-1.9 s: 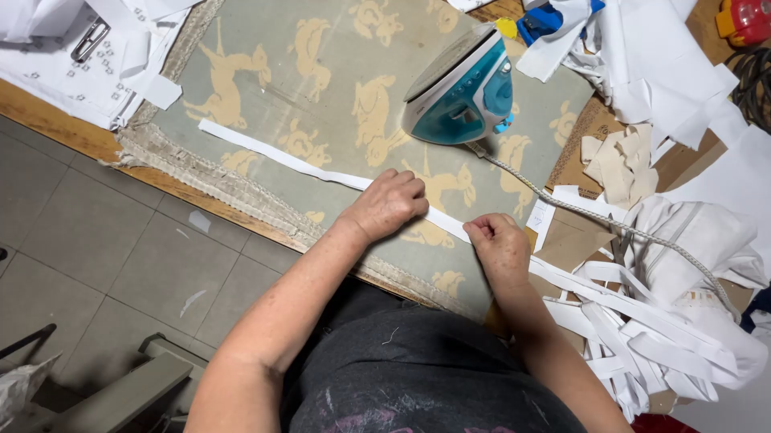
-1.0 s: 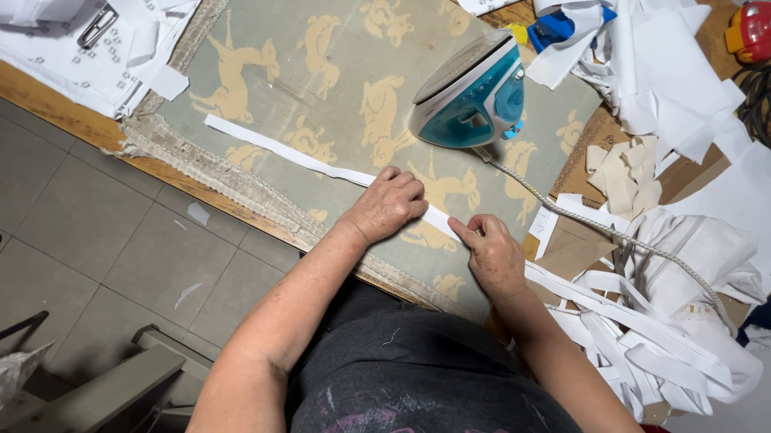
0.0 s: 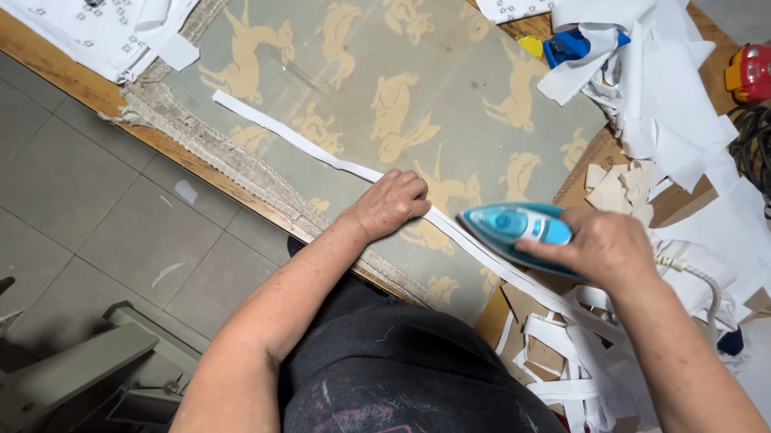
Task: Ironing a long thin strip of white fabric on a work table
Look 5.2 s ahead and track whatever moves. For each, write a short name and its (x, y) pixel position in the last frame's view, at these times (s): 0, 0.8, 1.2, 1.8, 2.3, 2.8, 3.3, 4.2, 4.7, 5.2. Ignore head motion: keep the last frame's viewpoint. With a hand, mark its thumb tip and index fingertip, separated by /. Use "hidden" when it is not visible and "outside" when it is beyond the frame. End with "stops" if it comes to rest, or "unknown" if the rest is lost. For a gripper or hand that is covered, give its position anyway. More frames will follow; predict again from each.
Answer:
teal and white steam iron: (524, 235) (503, 232) (497, 229) (481, 216) (474, 208) (461, 199) (448, 188) (426, 170) (412, 159) (422, 169)
long thin white fabric strip: (446, 225) (432, 216) (429, 215) (411, 199) (401, 192) (392, 189) (378, 175) (387, 184) (381, 181) (398, 195)
left hand: (414, 203)/(419, 206) (400, 190)/(410, 192) (402, 196)/(409, 200) (392, 180)/(391, 175) (376, 169)/(377, 172) (364, 168)/(374, 170) (351, 155)/(355, 150) (321, 126)/(322, 125) (321, 124)/(309, 124) (335, 134)/(332, 128)
right hand: (524, 249)/(545, 225) (501, 241)/(545, 240) (492, 238)/(537, 235) (480, 230)/(513, 214) (471, 222)/(506, 208) (455, 208)/(490, 195) (441, 195)/(476, 183) (417, 178)/(455, 164) (401, 164)/(440, 150) (413, 177)/(449, 163)

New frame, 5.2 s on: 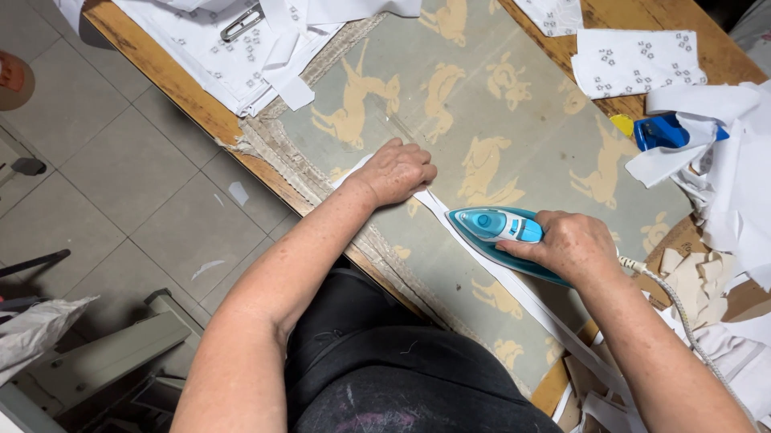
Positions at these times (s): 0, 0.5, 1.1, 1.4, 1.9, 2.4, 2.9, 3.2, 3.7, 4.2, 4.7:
teal and white steam iron: (506, 236) (496, 222) (480, 205) (472, 196) (462, 188) (452, 179) (434, 164) (441, 172) (444, 175) (428, 158) (412, 142)
long thin white fabric strip: (476, 255) (471, 247) (469, 243) (466, 237) (464, 236) (458, 230) (451, 222) (452, 225) (458, 232) (452, 225) (435, 206)
left hand: (423, 186)/(421, 181) (417, 177)/(413, 180) (408, 169)/(405, 175) (399, 165)/(398, 169) (383, 157)/(389, 160) (380, 149)/(383, 156) (377, 133)/(368, 143) (376, 135)/(369, 142) (381, 135)/(374, 142) (373, 131)/(365, 134) (353, 106)/(347, 110)
right hand: (504, 248)/(538, 238) (491, 233)/(528, 223) (477, 217)/(513, 207) (469, 209)/(506, 201) (461, 201)/(499, 190) (452, 194)/(491, 183) (435, 178)/(472, 165) (447, 187)/(485, 176) (448, 192)/(487, 182) (430, 175)/(471, 169) (414, 155)/(456, 152)

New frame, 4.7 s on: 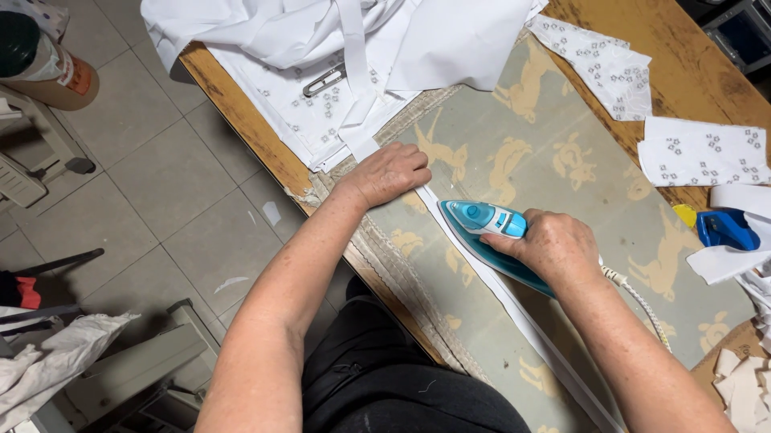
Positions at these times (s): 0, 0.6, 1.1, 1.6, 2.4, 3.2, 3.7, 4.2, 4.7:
teal and white steam iron: (493, 235) (525, 201) (663, 277) (662, 274) (662, 274) (685, 305) outside (625, 415) (605, 389)
long thin white fabric strip: (495, 286) (498, 289) (524, 318) (515, 311) (555, 365) (596, 411) (569, 383) (554, 366) (558, 382)
left hand: (422, 176)/(417, 179) (425, 184)/(414, 192) (416, 189)/(417, 188) (428, 198)/(419, 195) (527, 326)/(521, 329) (533, 327)/(521, 331) (529, 326)/(521, 330) (528, 325)/(517, 328) (521, 321)/(513, 325)
right hand: (486, 239)/(526, 239) (525, 202)/(561, 210) (649, 315)/(661, 332) (578, 399)/(591, 417) (556, 397)/(568, 368) (668, 329)/(702, 327) outside outside/(655, 426) (604, 404)/(632, 392)

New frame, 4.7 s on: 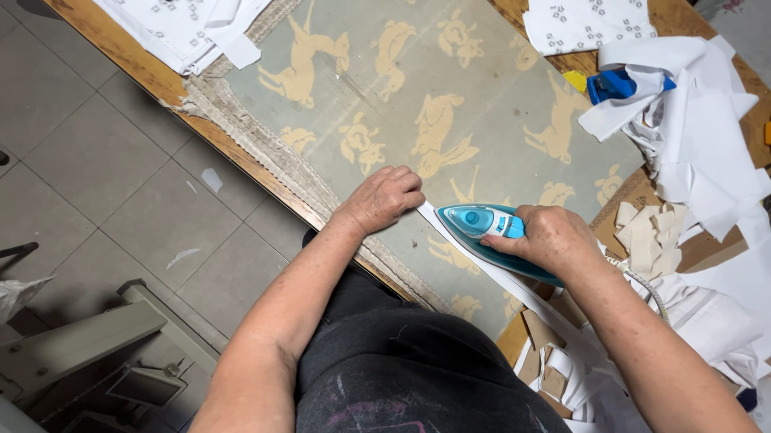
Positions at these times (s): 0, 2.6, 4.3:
teal and white steam iron: (492, 235) (452, 148) (583, 163)
long thin white fabric strip: (452, 239) (488, 268) (397, 184)
right hand: (487, 244)/(518, 234) (430, 141)/(471, 136) (459, 287)/(468, 269)

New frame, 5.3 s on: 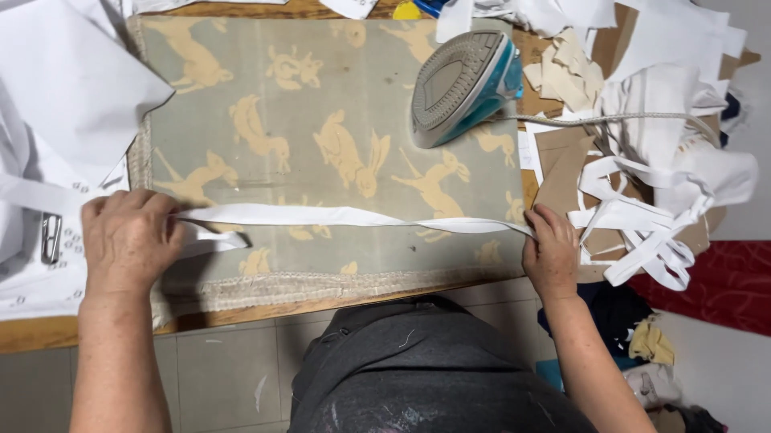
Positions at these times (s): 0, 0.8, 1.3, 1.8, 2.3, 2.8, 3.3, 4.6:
long thin white fabric strip: (349, 216) (348, 209) (333, 221) (325, 214) (393, 212) (357, 199) (378, 211) (342, 239)
right hand: (537, 241)/(530, 211) (522, 226)/(518, 210) (461, 237)/(451, 226) (493, 228)/(490, 216) (502, 217)/(500, 207) (539, 219)/(533, 206) (493, 204)/(494, 211) (486, 206)/(475, 176)

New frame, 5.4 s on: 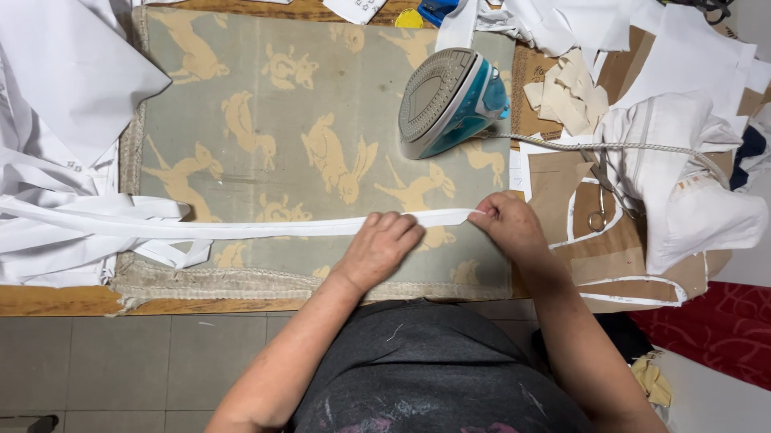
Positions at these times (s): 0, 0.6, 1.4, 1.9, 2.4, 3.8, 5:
teal and white steam iron: (452, 101) (452, 101) (452, 101) (452, 101) (452, 101) (519, 230) (482, 230)
long thin white fabric strip: (316, 227) (332, 225) (345, 227) (350, 226) (348, 228) (347, 231) (287, 233)
left hand: (418, 241)/(421, 234) (437, 225)/(434, 219) (460, 230)/(453, 228) (461, 219)/(451, 217) (457, 220)/(459, 224) (457, 228)/(467, 231) (395, 226)/(387, 227)
right hand: (471, 221)/(482, 217) (464, 216)/(463, 213) (483, 228)/(485, 223) (483, 220)/(485, 218) (483, 219)/(485, 213) (525, 235)/(528, 202) (502, 239)/(481, 208)

